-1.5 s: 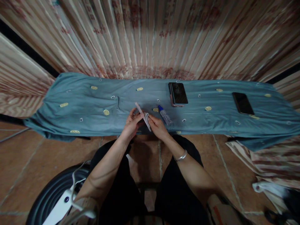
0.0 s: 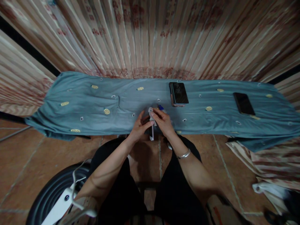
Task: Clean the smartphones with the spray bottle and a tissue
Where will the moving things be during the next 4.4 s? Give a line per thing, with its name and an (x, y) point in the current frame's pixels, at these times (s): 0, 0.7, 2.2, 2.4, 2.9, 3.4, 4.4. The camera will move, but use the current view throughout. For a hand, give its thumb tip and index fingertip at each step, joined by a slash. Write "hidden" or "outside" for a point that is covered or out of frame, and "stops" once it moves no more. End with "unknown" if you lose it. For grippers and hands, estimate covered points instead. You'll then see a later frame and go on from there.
white smartphone: (152, 126) (152, 127) (149, 126) (149, 126) (146, 122) (137, 117) (137, 116)
white tissue: (151, 114) (154, 115) (147, 121) (148, 122) (148, 125) (146, 128) (145, 132)
left hand: (155, 121)/(146, 110) (157, 126)/(147, 110) (145, 114)/(147, 118) (148, 116)/(148, 119) (147, 116)/(147, 118) (132, 106)/(135, 109) (133, 106)/(137, 109)
right hand: (150, 113)/(148, 109) (154, 110)/(151, 110) (147, 125)/(144, 117) (148, 127)/(145, 118) (148, 128)/(144, 118) (146, 131)/(141, 121) (147, 130)/(145, 121)

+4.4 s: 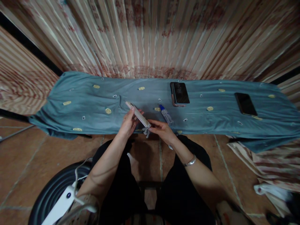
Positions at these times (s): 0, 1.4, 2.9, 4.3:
white smartphone: (138, 115) (145, 116) (151, 123) (144, 124)
white tissue: (146, 131) (149, 125) (155, 109) (147, 107)
left hand: (134, 105)/(138, 109) (147, 114)/(145, 111) (152, 118)/(153, 116) (145, 115)/(146, 115)
right hand: (148, 130)/(146, 121) (148, 120)/(146, 116) (157, 112)/(152, 103) (148, 113)/(143, 106)

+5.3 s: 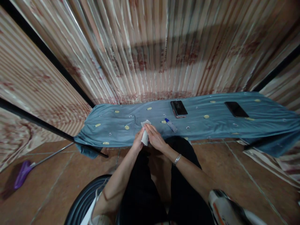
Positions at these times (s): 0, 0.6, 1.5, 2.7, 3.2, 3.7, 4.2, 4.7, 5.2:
white smartphone: (145, 135) (152, 137) (153, 135) (152, 134) (153, 133) stops
white tissue: (145, 124) (152, 127) (156, 126) (152, 124) (154, 124) (155, 127) (156, 127) (150, 129) (151, 140)
left hand: (146, 126)/(147, 130) (151, 129)/(153, 130) (150, 130)/(154, 130) (151, 128)/(152, 129) (152, 128)/(153, 128) (150, 128)/(153, 129) (149, 128)/(153, 129) (148, 128)/(152, 129) (146, 128)/(154, 130)
right hand: (149, 134)/(143, 125) (154, 137)/(148, 129) (157, 133)/(154, 124) (154, 133)/(150, 125) (155, 131)/(152, 121) (156, 134)/(153, 125) (156, 136)/(151, 128) (155, 138)/(149, 130) (153, 144)/(146, 138)

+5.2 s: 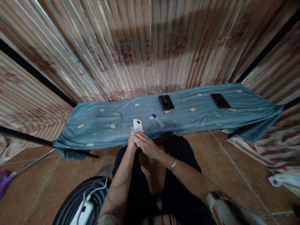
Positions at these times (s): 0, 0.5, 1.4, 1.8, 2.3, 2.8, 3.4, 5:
white tissue: (136, 139) (139, 134) (141, 122) (143, 121) (143, 123) (143, 127) (143, 131) (138, 126)
left hand: (133, 126)/(141, 128) (131, 127)/(141, 126) (141, 128)/(143, 127) (140, 128)/(142, 128) (136, 127)/(141, 127) (133, 127)/(138, 127) (132, 128)/(137, 127) (135, 127)/(138, 128)
right hand: (139, 142)/(131, 137) (141, 141)/(136, 134) (144, 129)/(140, 121) (144, 127)/(142, 120) (144, 129)/(141, 122) (143, 134)/(139, 127) (143, 139)/(138, 132) (140, 136)/(135, 129)

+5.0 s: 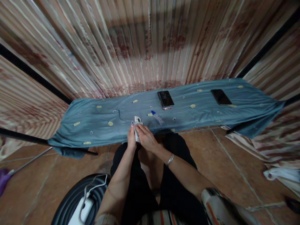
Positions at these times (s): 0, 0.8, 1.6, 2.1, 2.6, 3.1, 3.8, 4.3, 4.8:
white smartphone: (138, 129) (142, 131) (141, 131) (144, 134) (140, 131) (137, 129) (138, 127) (141, 127) (138, 126)
white tissue: (137, 124) hidden (147, 125) (147, 128) (147, 132) (147, 136) (151, 129) (152, 121) (151, 127)
left hand: (133, 124)/(136, 125) (136, 127)/(133, 124) (135, 127)/(138, 128) (139, 128)/(140, 131) (134, 129)/(136, 128) (130, 128)/(133, 127) (126, 126)/(132, 125) (126, 128)/(133, 125) (124, 128)/(130, 124)
right hand: (139, 134)/(133, 126) (146, 129)/(143, 130) (145, 127)/(143, 125) (148, 122)/(145, 119) (144, 126)/(141, 124) (145, 130)/(142, 128) (149, 124)/(147, 122) (151, 121)/(149, 118) (149, 122)/(148, 119)

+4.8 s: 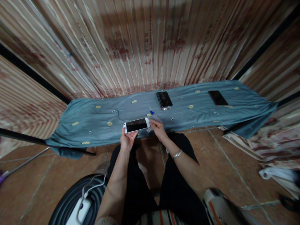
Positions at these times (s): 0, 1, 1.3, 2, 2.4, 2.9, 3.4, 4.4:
white tissue: (150, 128) (152, 125) (152, 125) (150, 117) (143, 122) (135, 130) (139, 120) (136, 128)
left hand: (123, 128)/(129, 124) (130, 131)/(132, 127) (132, 130)/(134, 128) (133, 130)/(135, 126) (133, 130)/(134, 126) (131, 129)/(133, 127) (134, 129)/(136, 127) (130, 129)/(131, 127)
right hand: (148, 122)/(147, 119) (151, 119)/(150, 117) (151, 119)/(150, 117) (146, 124)/(146, 116) (139, 131)/(140, 123) (135, 141)/(130, 134) (137, 128)/(136, 122) (140, 141)/(133, 131)

